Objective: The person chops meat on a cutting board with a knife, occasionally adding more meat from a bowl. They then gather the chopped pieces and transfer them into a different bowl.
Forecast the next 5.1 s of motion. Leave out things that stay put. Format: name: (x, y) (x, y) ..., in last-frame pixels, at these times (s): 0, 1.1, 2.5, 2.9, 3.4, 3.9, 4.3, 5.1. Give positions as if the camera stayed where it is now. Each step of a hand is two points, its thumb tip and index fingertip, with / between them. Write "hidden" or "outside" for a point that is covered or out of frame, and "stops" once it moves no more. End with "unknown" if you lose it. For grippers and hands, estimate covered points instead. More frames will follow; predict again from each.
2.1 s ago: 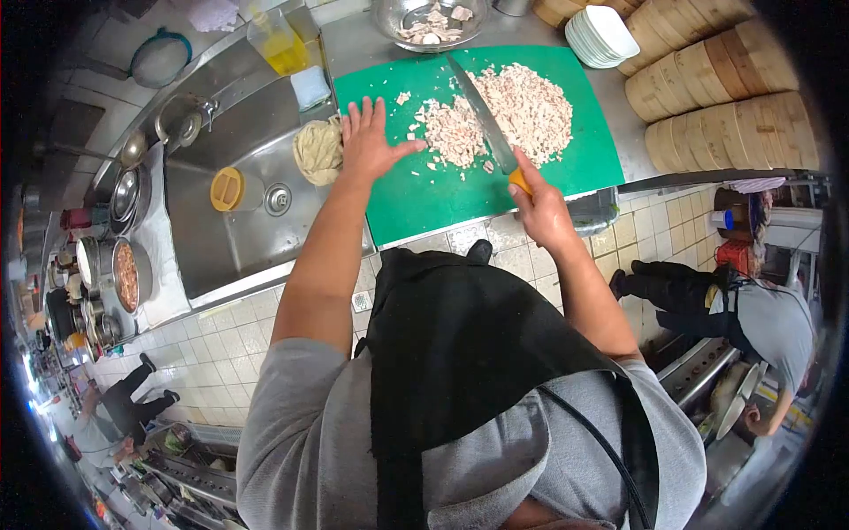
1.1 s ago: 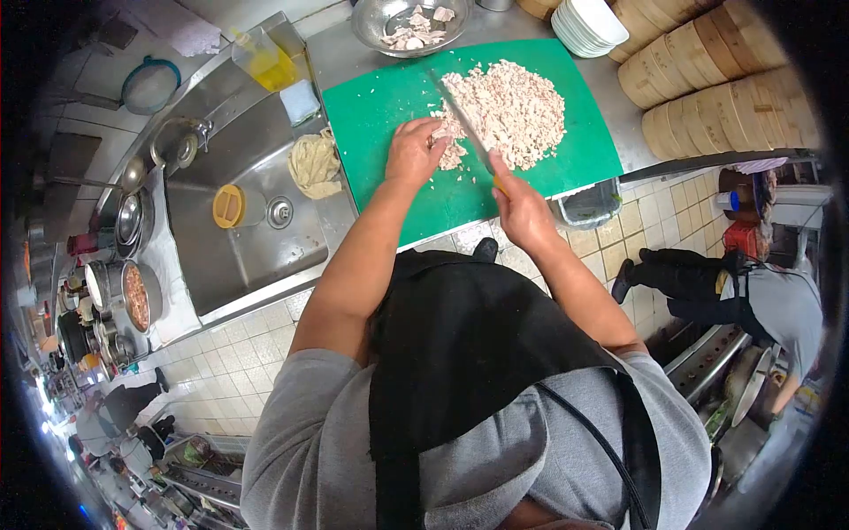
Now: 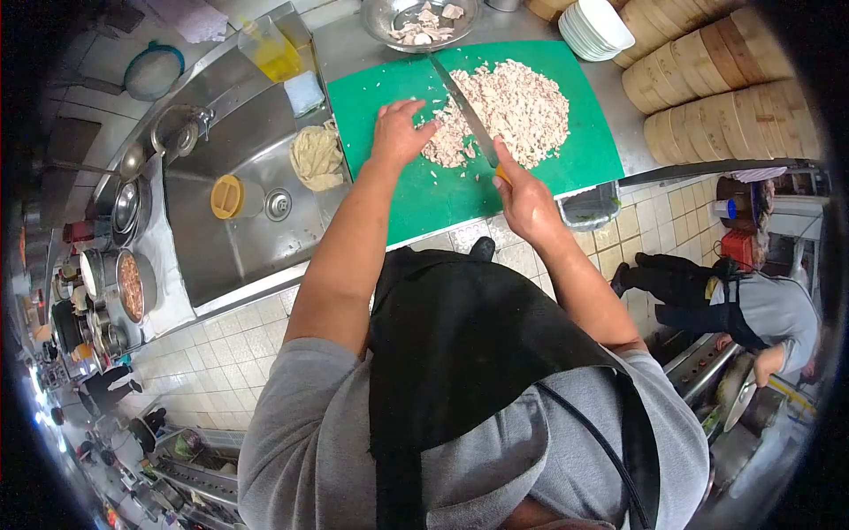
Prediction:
knife with yellow handle: (472, 121) (452, 128) (447, 145) (451, 135) (458, 133) (455, 130) (446, 147) (436, 151)
left hand: (433, 121)/(423, 104) (432, 142)/(432, 137) (436, 152)/(437, 146) (436, 150)/(435, 148) (436, 150)/(435, 149) (437, 151)/(435, 149) (434, 154)/(433, 151) (420, 159)/(420, 153)
right hand: (497, 182)/(496, 140) (491, 191)/(481, 152) (491, 188)/(476, 152) (495, 187)/(480, 152) (505, 180)/(488, 144) (497, 179)/(482, 142) (484, 186)/(472, 149) (480, 197)/(467, 158)

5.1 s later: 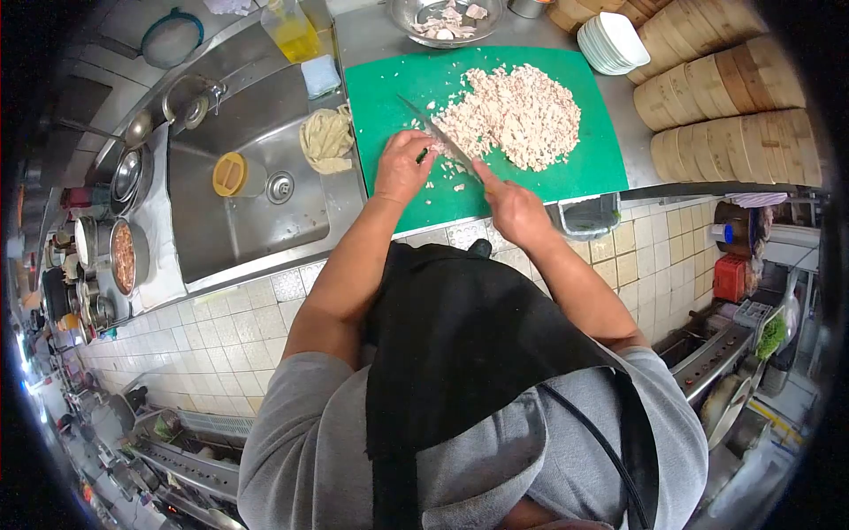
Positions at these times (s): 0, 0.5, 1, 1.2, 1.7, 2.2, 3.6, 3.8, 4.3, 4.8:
knife with yellow handle: (450, 144) (446, 143) (444, 152) (427, 194) (430, 160) (505, 125) (467, 140) (464, 145) (450, 136) (450, 134)
left hand: (432, 151)/(433, 145) (427, 154)/(426, 150) (367, 148)/(364, 146) (333, 151)/(329, 149) (340, 164)/(337, 161) (449, 171)/(417, 97) (449, 144)/(448, 129) (442, 144)/(441, 128) (434, 146)/(430, 140) (424, 147)/(421, 143)
right hand: (489, 194)/(480, 153) (488, 196)/(478, 156) (491, 206)/(481, 166) (479, 232)/(462, 196) (461, 205)/(455, 163) (522, 186)/(530, 151) (501, 196)/(494, 158) (497, 197)/(491, 159) (491, 204)/(482, 163) (492, 202)/(483, 162)

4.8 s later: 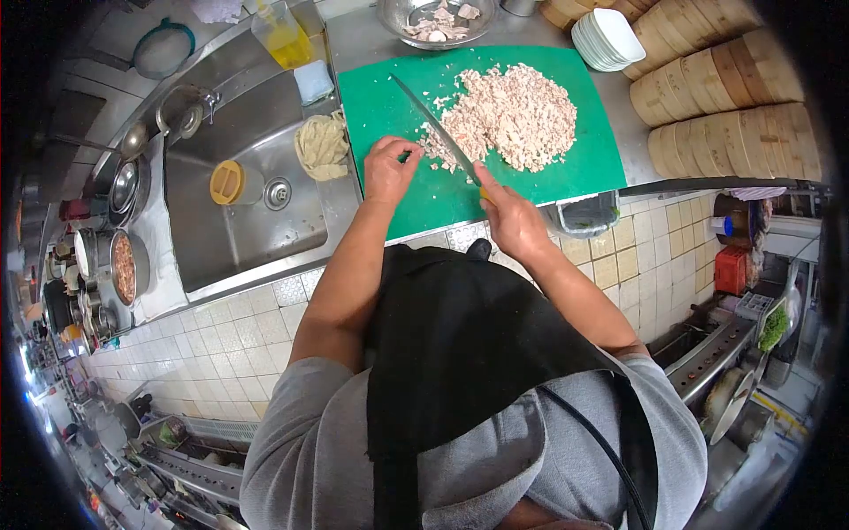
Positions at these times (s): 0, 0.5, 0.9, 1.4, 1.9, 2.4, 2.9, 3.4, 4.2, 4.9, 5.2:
knife with yellow handle: (444, 138) (441, 144) (446, 155) (479, 136) (478, 135) (474, 138) (473, 139) (470, 146) (495, 119) (491, 124) (484, 127)
left hand: (419, 151)/(416, 147) (408, 147)/(404, 145) (409, 148)/(404, 147) (412, 149)/(407, 148) (413, 150)/(408, 149) (413, 150)/(408, 149) (411, 150)/(406, 149) (400, 146)/(396, 148) (407, 147)/(401, 148) stops
right hand: (488, 205)/(479, 165) (485, 212)/(474, 172) (490, 207)/(479, 170) (513, 185)/(505, 149) (512, 186)/(506, 148) (510, 189)/(503, 149) (508, 190)/(500, 151) (500, 200)/(496, 162) (518, 181)/(517, 141) (518, 189)/(514, 150) (514, 186)/(511, 143)

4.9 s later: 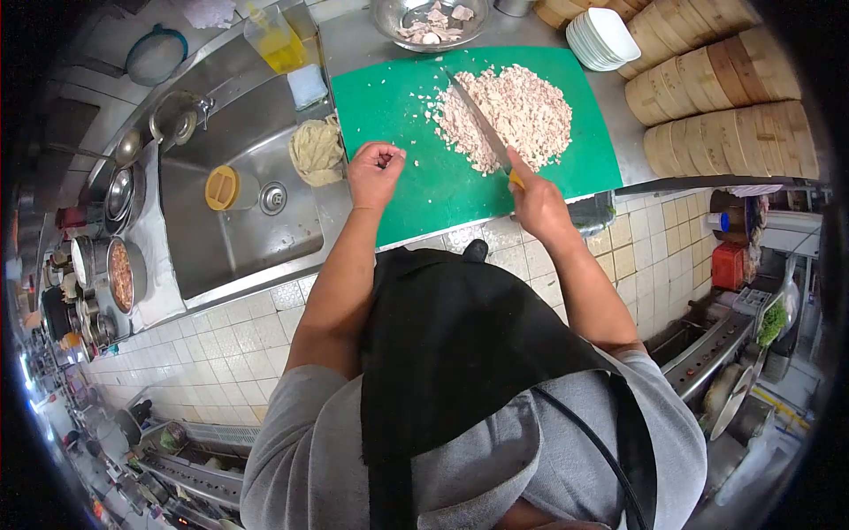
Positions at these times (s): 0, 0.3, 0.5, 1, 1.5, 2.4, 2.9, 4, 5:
knife with yellow handle: (486, 127) (479, 131) (475, 139) (522, 127) (599, 142) (584, 113) (453, 162) (513, 136) (510, 118)
pile of chopped meat: (505, 118) (505, 118) (505, 118) (505, 118) (518, 115) (524, 118) (505, 121) stops
left hand: (400, 151)/(395, 153) (402, 153)/(396, 154) (402, 152)/(396, 153) (407, 127)/(372, 102) (488, 87)/(471, 61) (495, 111)/(490, 91) (387, 155)/(376, 136) (486, 162)/(481, 133) (464, 161)/(455, 140)
right hand: (514, 192)/(510, 153) (510, 189)/(506, 146) (505, 193)/(499, 153) (540, 195)/(546, 156) (607, 198)/(613, 168) (598, 171)/(601, 138) (492, 211)/(480, 172) (547, 193)/(540, 156) (538, 174)/(534, 136)

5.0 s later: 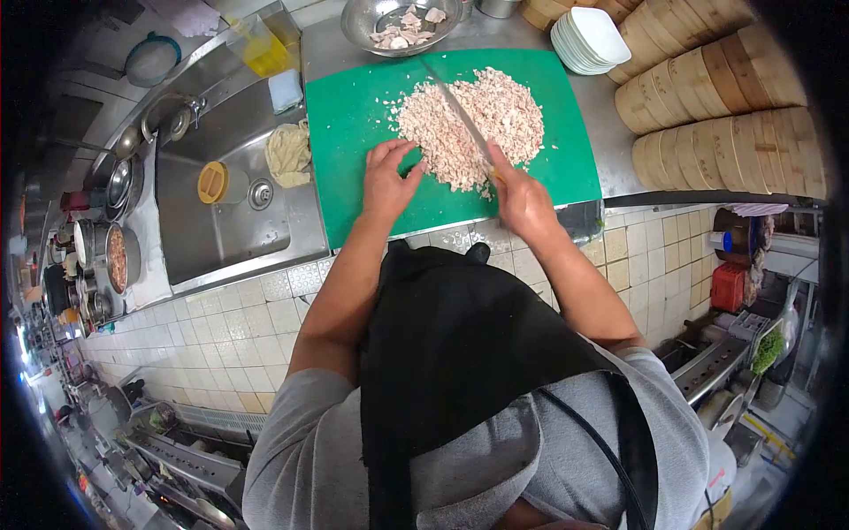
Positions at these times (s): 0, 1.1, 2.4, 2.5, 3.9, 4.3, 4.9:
knife with yellow handle: (467, 123) (469, 133) (532, 117) (525, 120) (480, 131) (477, 126) (467, 121)
left hand: (422, 167)/(413, 146) (417, 167)/(410, 147) (502, 101)/(478, 69) (509, 110)/(492, 75) (464, 131)/(465, 123) (454, 135)/(455, 128) (444, 147)/(443, 138)
right hand: (497, 182)/(492, 142) (500, 185)/(491, 148) (541, 174)/(547, 139) (536, 179)/(540, 141) (508, 197)/(503, 156) (505, 189)/(498, 149) (494, 187)/(493, 143)

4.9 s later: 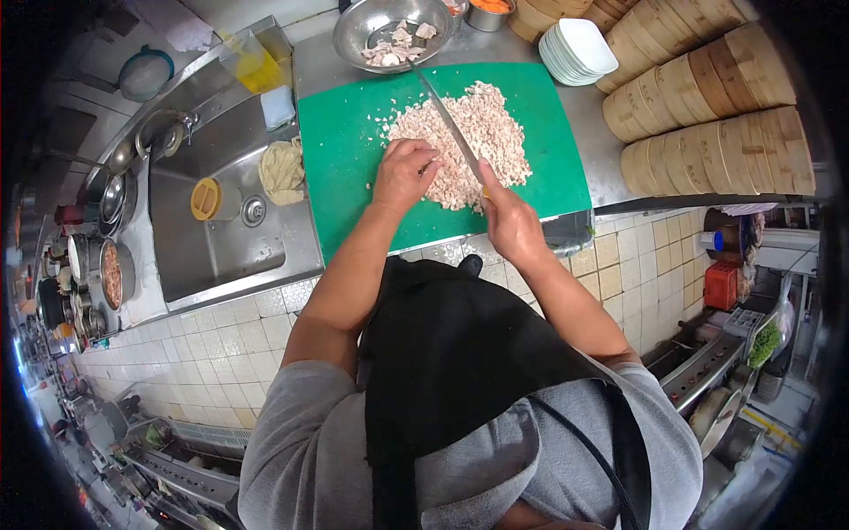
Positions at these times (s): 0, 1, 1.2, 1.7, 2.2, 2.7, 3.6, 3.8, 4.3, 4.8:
knife with yellow handle: (459, 138) (470, 145) (524, 119) (516, 140) (508, 142) (486, 146) (504, 135) (511, 135) (499, 135) (541, 138)
left hand: (436, 163)/(435, 155) (417, 210)/(381, 156) (437, 227)/(395, 150) (462, 201)/(433, 129) (476, 175)/(462, 121) (462, 166)/(464, 150) (449, 172)/(438, 139) (445, 177)/(410, 130) (449, 163)/(409, 117) (451, 166)/(420, 119)
right hand: (487, 202)/(485, 160) (501, 192)/(492, 156) (544, 171)/(543, 134) (531, 195)/(537, 154) (510, 205)/(522, 168) (508, 207)/(506, 172) (526, 185)/(524, 147) (531, 179)/(529, 142) (523, 178)/(518, 142) (547, 196)/(551, 160)

